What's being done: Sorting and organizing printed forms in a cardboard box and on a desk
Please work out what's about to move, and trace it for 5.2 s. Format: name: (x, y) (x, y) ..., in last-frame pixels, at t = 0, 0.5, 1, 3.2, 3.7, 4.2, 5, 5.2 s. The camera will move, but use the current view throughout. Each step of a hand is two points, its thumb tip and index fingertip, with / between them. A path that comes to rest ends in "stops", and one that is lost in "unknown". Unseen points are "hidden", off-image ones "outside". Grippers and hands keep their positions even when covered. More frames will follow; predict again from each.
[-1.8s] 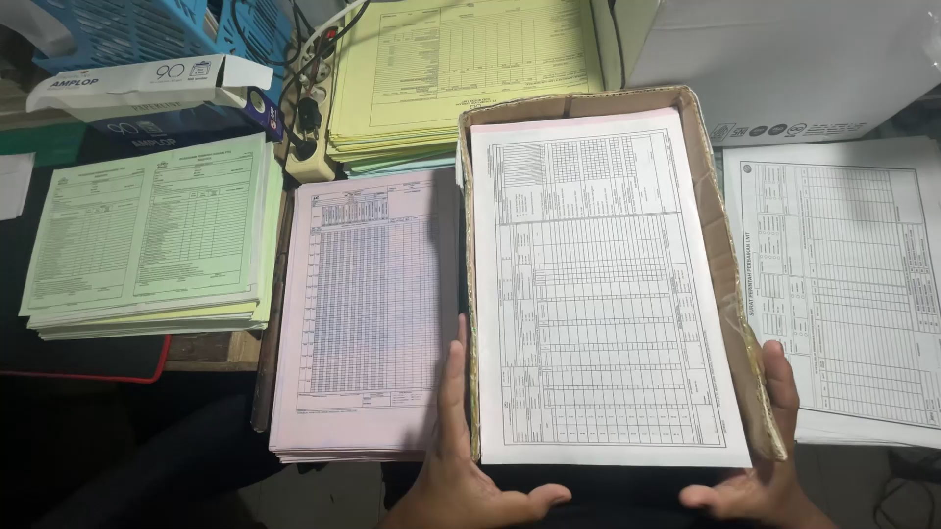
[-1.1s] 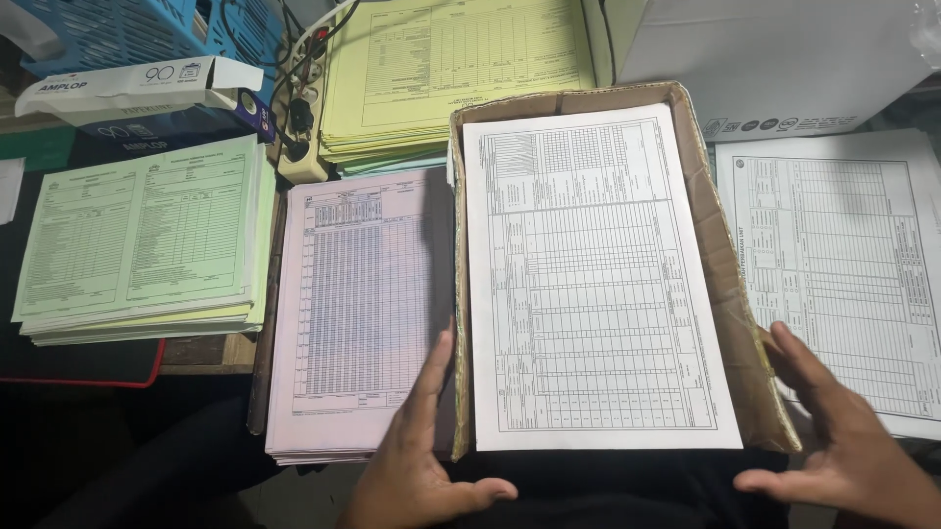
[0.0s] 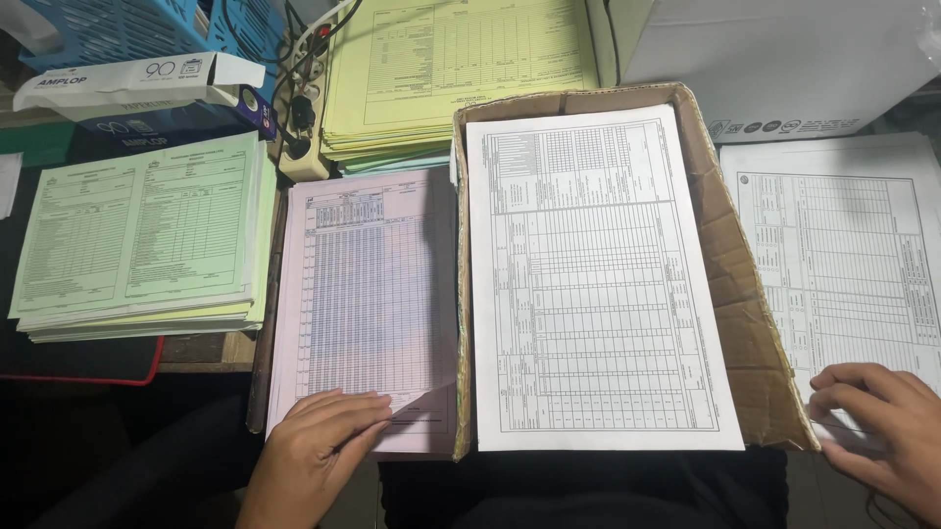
pink form with dense grid: (365, 304) (369, 298) (374, 280) (407, 305) (600, 298) (591, 289) (479, 297) (479, 297)
white form with landscape table: (841, 282) (842, 275) (842, 269) hidden hidden (746, 251) (607, 282) (606, 290)
left hand: (384, 431)/(390, 411) (385, 418)/(390, 401) (351, 382)/(335, 370) (363, 445)/(353, 432) (658, 453)/(655, 450) (654, 457)/(633, 433) (561, 436)/(573, 430) (515, 437)/(533, 428)

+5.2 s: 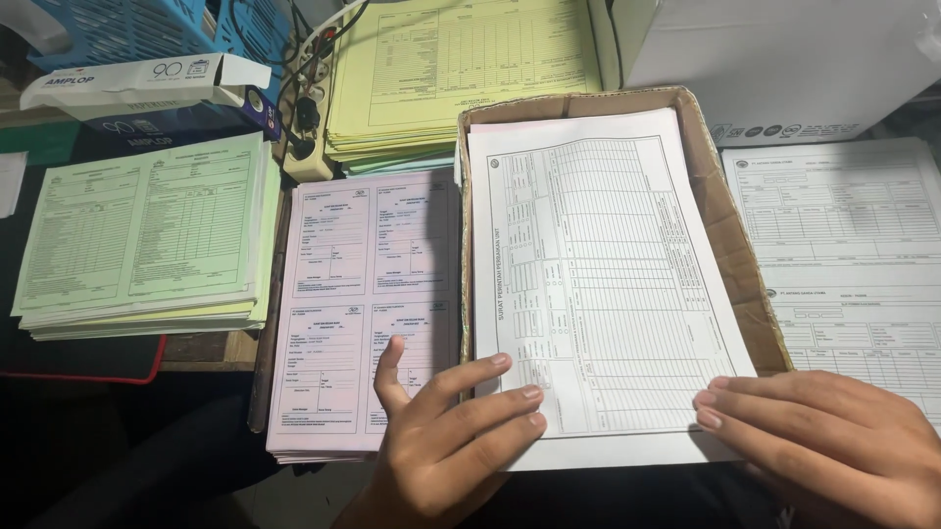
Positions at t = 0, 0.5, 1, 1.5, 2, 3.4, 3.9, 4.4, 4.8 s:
pink form with four panels: (366, 312) (366, 312) (366, 312) (366, 312) (366, 312) (366, 312) (372, 294) (373, 297) (374, 281)
left hand: (519, 436)/(536, 427) (516, 471)/(523, 393) (511, 463)/(448, 332) (556, 452)/(460, 337) (552, 457)/(472, 331) (389, 450)/(392, 388) (375, 430)/(381, 398) (373, 437)/(380, 409) (315, 383)/(307, 373)
right hand: (740, 453)/(696, 413) (724, 463)/(717, 414) (720, 358)/(810, 420) (669, 456)/(755, 323) (747, 462)/(755, 341) (891, 430)/(866, 407) (916, 416)/(897, 398) (892, 418)/(869, 397) (867, 406)/(837, 393)

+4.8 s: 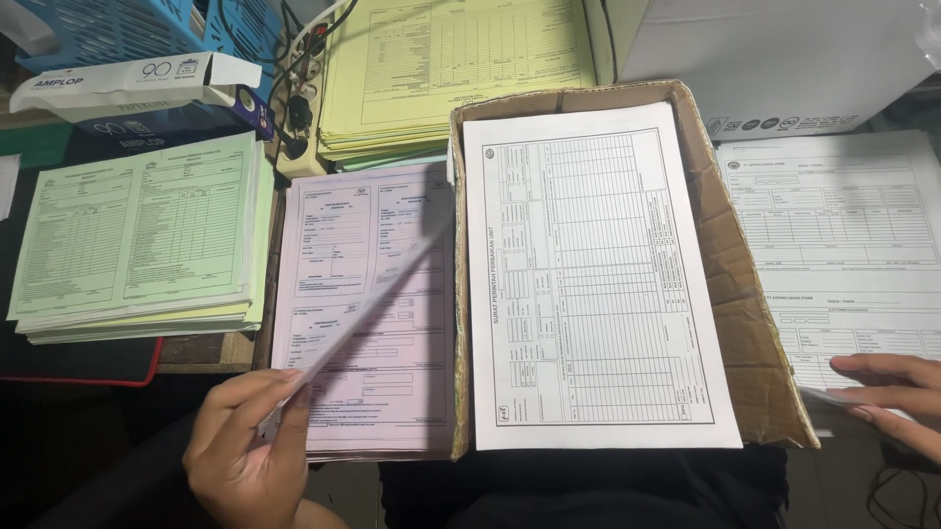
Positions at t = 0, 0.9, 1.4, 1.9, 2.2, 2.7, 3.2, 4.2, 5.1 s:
pink form with four panels: (360, 287) (580, 286) (605, 288) (584, 279) (514, 288) (514, 288) (514, 288) hidden hidden
white two-section form: (838, 276) (838, 274) (790, 275) (724, 278) (702, 250) (627, 299) (610, 294) (596, 276) (596, 276)
left hand: (303, 389)/(295, 379) (635, 433)/(656, 433) (684, 470)/(703, 469) (658, 452)/(656, 413) (610, 458)/(591, 505) (550, 463)/(571, 461) (493, 471)/(512, 453) (561, 473)/(445, 350) (553, 455)/(460, 350)
right hand: (863, 405)/(834, 392) (858, 403)/(834, 372) unknown

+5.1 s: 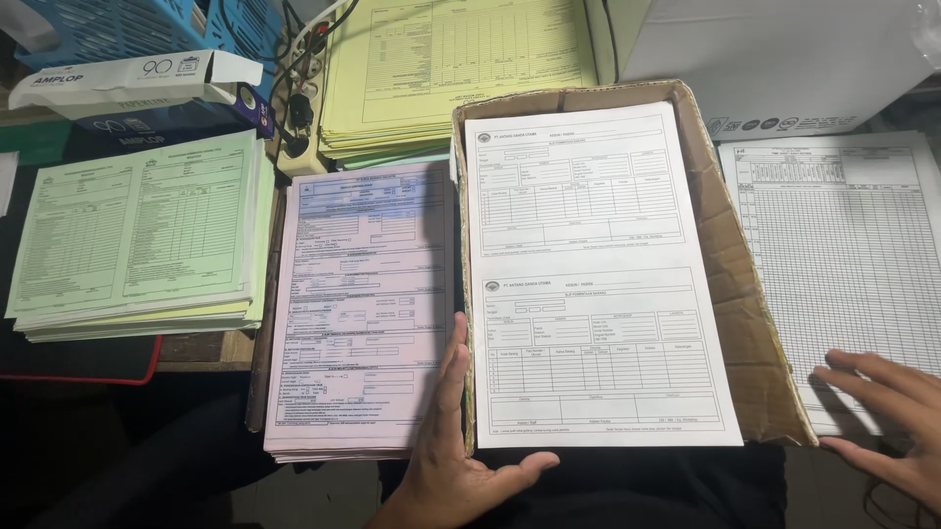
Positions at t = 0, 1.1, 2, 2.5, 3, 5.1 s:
pink form with blue header: (363, 307) (363, 307) (365, 298) (366, 298) (366, 295) (569, 274)
left hand: (555, 457)/(462, 350) (395, 445)/(394, 387) (374, 435)/(381, 411) (382, 444)/(377, 415) (375, 439)/(373, 401) (615, 454)/(606, 470)
right hand: (830, 440)/(823, 364) (900, 424)/(877, 394) (862, 418)/(836, 399) (853, 402)/(832, 396) (850, 405)/(836, 400) unknown

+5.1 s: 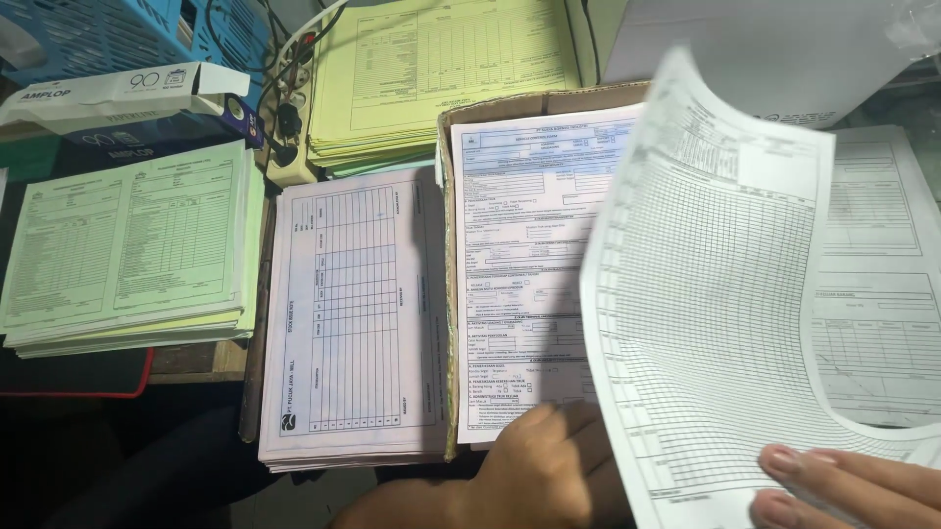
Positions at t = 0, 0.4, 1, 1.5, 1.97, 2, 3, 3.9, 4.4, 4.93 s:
pink form with blue header: (551, 276) (461, 289) (461, 289) (461, 289) (461, 289) (461, 289) hidden hidden hidden hidden
white form with dense grid: hidden (638, 326) (587, 298) (582, 283) (584, 274) stops
smudged white two-section form: (875, 272) (875, 272) (875, 272) (875, 272) (875, 272) (875, 272) (875, 272) (875, 272) (827, 264) (823, 263)
left hand: (601, 454)/(594, 471) (505, 507)/outside (398, 493)/(400, 421) (372, 440)/(393, 369) (417, 430)/(421, 342) (411, 431)/(414, 341) (521, 481)/(446, 347) (383, 460)/(391, 429) (358, 446)/(372, 414) (367, 435)/(367, 416)

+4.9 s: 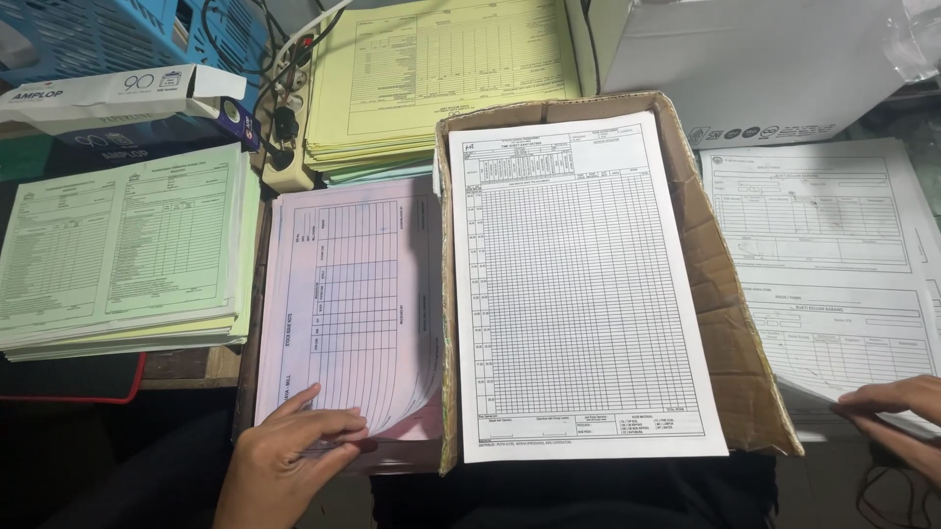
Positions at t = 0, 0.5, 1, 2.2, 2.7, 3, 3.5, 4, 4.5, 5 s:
cardboard box: (603, 276) (603, 276) (603, 276) (603, 276) (603, 276) (603, 276) (603, 276) (603, 276) (583, 277) (586, 274)
pink form with landscape table: (351, 309) (350, 303) (349, 296) (478, 277) (578, 317) (486, 362) (486, 362) (486, 362) hidden hidden
smudged white two-section form: (820, 279) (817, 279) (820, 282) hidden hidden hidden (535, 342) (572, 303) (564, 290) (564, 290)
left hand: (360, 445)/(360, 426) (368, 444)/(353, 411) (314, 392)/(323, 370) (477, 517)/(510, 452) (641, 480)/(658, 443) (594, 482)/(611, 457) (499, 484)/(524, 471) (443, 420)/(480, 425) (493, 517)/(417, 368) (527, 468)/(454, 375)
right hand: (860, 430)/(844, 399) (866, 413)/(849, 382) (850, 393)/(847, 377) unknown

